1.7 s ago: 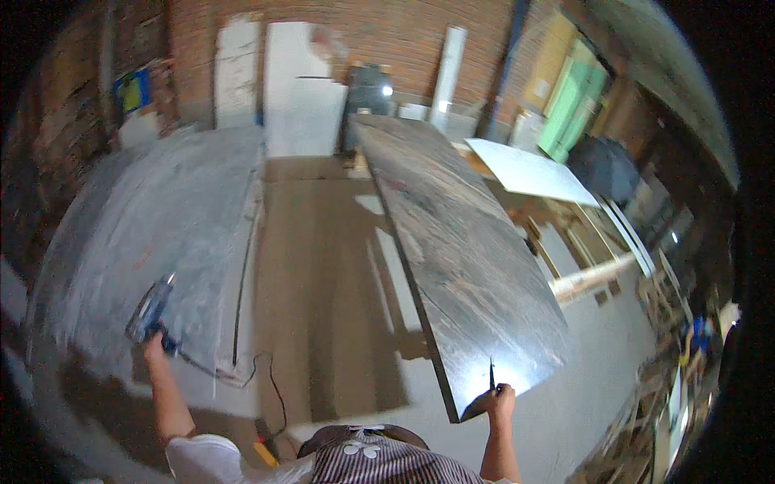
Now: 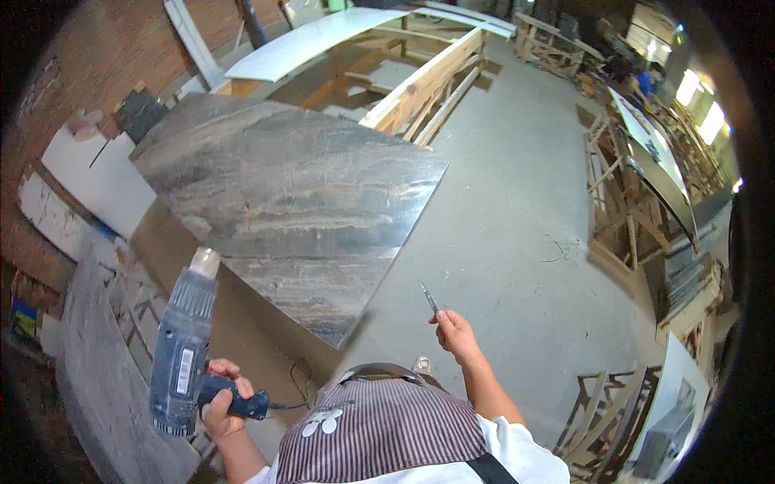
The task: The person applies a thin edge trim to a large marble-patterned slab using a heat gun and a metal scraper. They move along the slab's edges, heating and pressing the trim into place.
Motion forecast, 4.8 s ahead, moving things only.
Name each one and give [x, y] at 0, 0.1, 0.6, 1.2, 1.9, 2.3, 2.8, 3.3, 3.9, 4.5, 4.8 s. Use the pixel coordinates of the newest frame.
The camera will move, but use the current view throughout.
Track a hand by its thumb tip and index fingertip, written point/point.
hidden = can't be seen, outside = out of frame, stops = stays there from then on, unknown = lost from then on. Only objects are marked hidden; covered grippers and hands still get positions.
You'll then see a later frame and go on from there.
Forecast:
blue-grey heat gun: [184, 351] [220, 345] [310, 388] [279, 405] [273, 403] [278, 406] stops
thin metal scraper: [430, 300] [434, 300] [401, 324] [366, 337] [361, 342] [358, 346] [358, 352] [361, 334] [357, 341] [362, 328] [363, 331]
left hand: [224, 395]/[214, 365] [259, 395]/[248, 365] [327, 433]/[317, 413] [324, 438]/[316, 424] [332, 434]/[321, 421] [335, 439]/[325, 424] [332, 442]/[322, 427] [336, 444]/[326, 428] [333, 443]/[320, 426] stops
right hand: [436, 313]/[428, 324] [444, 313]/[436, 324] [411, 328]/[413, 340] [379, 349]/[389, 351] [375, 353]/[388, 354] [373, 357]/[385, 358] [377, 361]/[389, 363] [377, 350]/[387, 352] [372, 353]/[384, 354] [378, 343]/[386, 345] [376, 353]/[384, 353]

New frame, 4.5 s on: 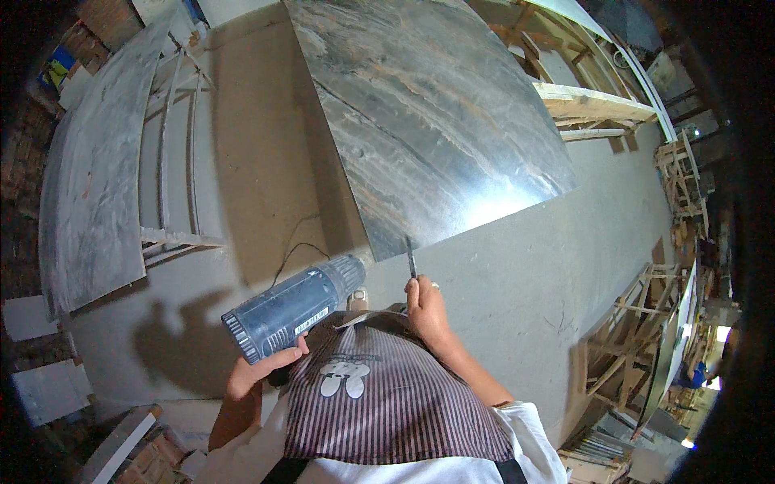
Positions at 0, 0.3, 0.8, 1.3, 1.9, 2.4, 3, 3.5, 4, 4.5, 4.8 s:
blue-grey heat gun: [291, 309] [289, 309] [290, 310] [291, 314] [287, 317] [290, 320] [299, 317] stops
thin metal scraper: [411, 259] [408, 263] [389, 282] [391, 262] [395, 257] [449, 235] [401, 273] [396, 280] stops
left hand: [298, 355]/[297, 328] [295, 354]/[294, 325] [296, 357]/[297, 332] [298, 358]/[297, 333] [296, 358]/[290, 336] [301, 362]/[295, 341] [306, 357]/[302, 344] [307, 360]/[303, 340] [306, 363]/[300, 321] [308, 360]/[304, 339] [308, 360]/[305, 339]
right hand: [409, 283]/[412, 289] [400, 290]/[404, 295] [405, 290]/[410, 287] [409, 264]/[414, 263] [414, 258]/[417, 254] [447, 255]/[442, 254] [409, 291]/[410, 306] [404, 299]/[406, 299] [401, 293]/[405, 291] stops

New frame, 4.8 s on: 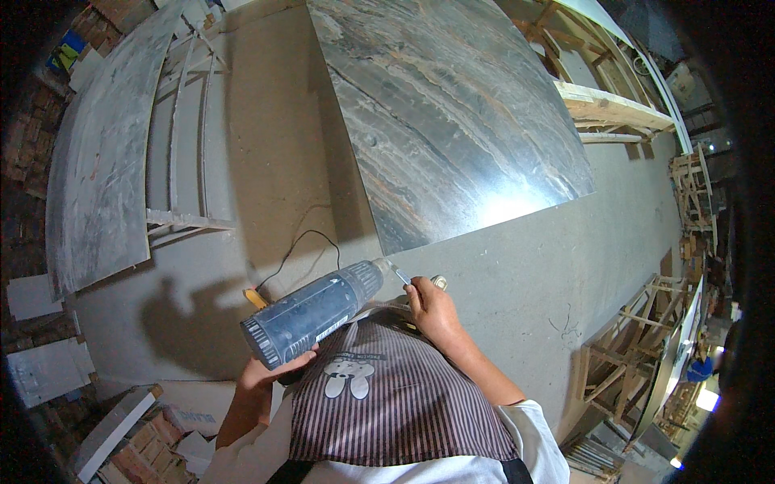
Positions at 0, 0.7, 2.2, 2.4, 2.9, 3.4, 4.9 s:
blue-grey heat gun: [309, 313] [311, 313] [342, 327] [344, 326] hidden hidden hidden
thin metal scraper: [402, 276] [401, 274] [420, 269] [421, 268] [424, 267] [428, 265] [455, 254]
left hand: [312, 355]/[310, 334] [313, 355]/[311, 333] [356, 362]/[343, 329] [358, 365]/[345, 333] unknown
right hand: [409, 288]/[413, 286] [410, 287]/[414, 284] [428, 280]/[432, 276] [429, 280]/[433, 276] [433, 279]/[436, 278] [436, 276]/[440, 271] [464, 265]/[465, 263]

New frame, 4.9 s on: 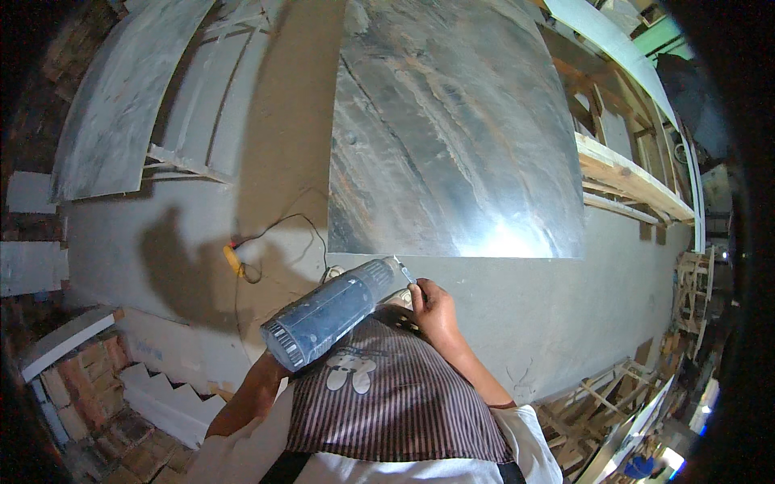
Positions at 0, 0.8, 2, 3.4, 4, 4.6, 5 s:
thin metal scraper: [407, 273] [400, 275] [388, 272] [420, 271] [434, 271] [453, 271] [468, 269]
right hand: [411, 287]/[415, 285] [405, 288]/[409, 284] [396, 287]/[400, 283] [428, 284]/[431, 280] [441, 285]/[444, 281] [459, 284]/[460, 281] [476, 282]/[474, 282]

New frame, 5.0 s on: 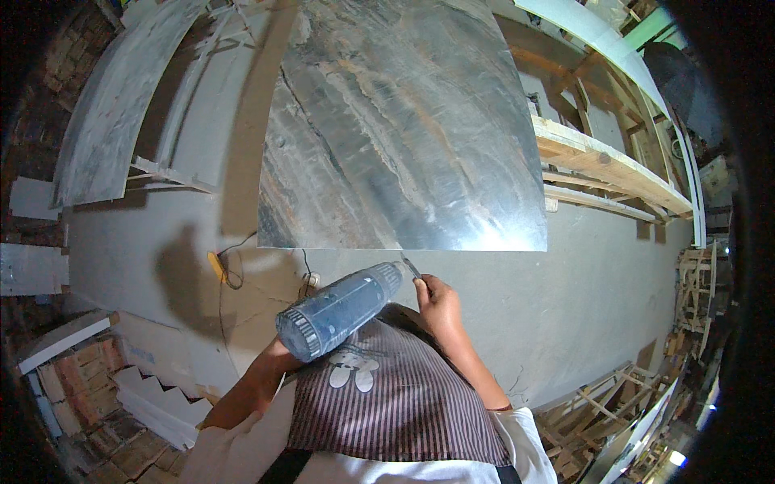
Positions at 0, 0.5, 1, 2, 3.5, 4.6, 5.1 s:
blue-grey heat gun: hidden [277, 270] [224, 261] [170, 283] [227, 270] [405, 346] [426, 325]
thin metal scraper: [412, 267] [401, 278] [382, 273] [307, 265] [416, 293] [436, 237] [404, 229]
right hand: [419, 281]/[420, 281] [409, 296]/[405, 296] [385, 294]/[381, 291] [303, 281]/[307, 281] [411, 309]/[401, 312] [457, 241]/[448, 235] [429, 228]/[403, 222]

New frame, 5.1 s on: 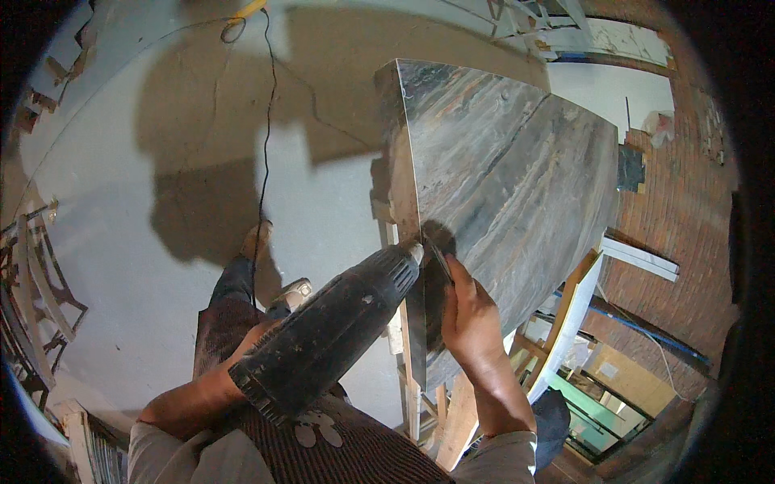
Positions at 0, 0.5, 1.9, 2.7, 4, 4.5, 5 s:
blue-grey heat gun: [325, 330] [337, 329] [341, 318] [343, 317] [343, 314] stops
thin metal scraper: [441, 260] [440, 254] [438, 233] [439, 234] [434, 203] stops
left hand: [298, 345]/[314, 330] [321, 360]/[329, 334] [328, 349]/[336, 316] [325, 339]/[335, 311] [325, 340]/[332, 311] [323, 326]/[335, 303] [325, 328]/[336, 301]
right hand: [453, 290]/[453, 258] [451, 289]/[451, 253] [450, 274]/[452, 228] [449, 284]/[456, 235] [458, 254]/[452, 210] [457, 258]/[448, 209] [457, 274]/[446, 214]

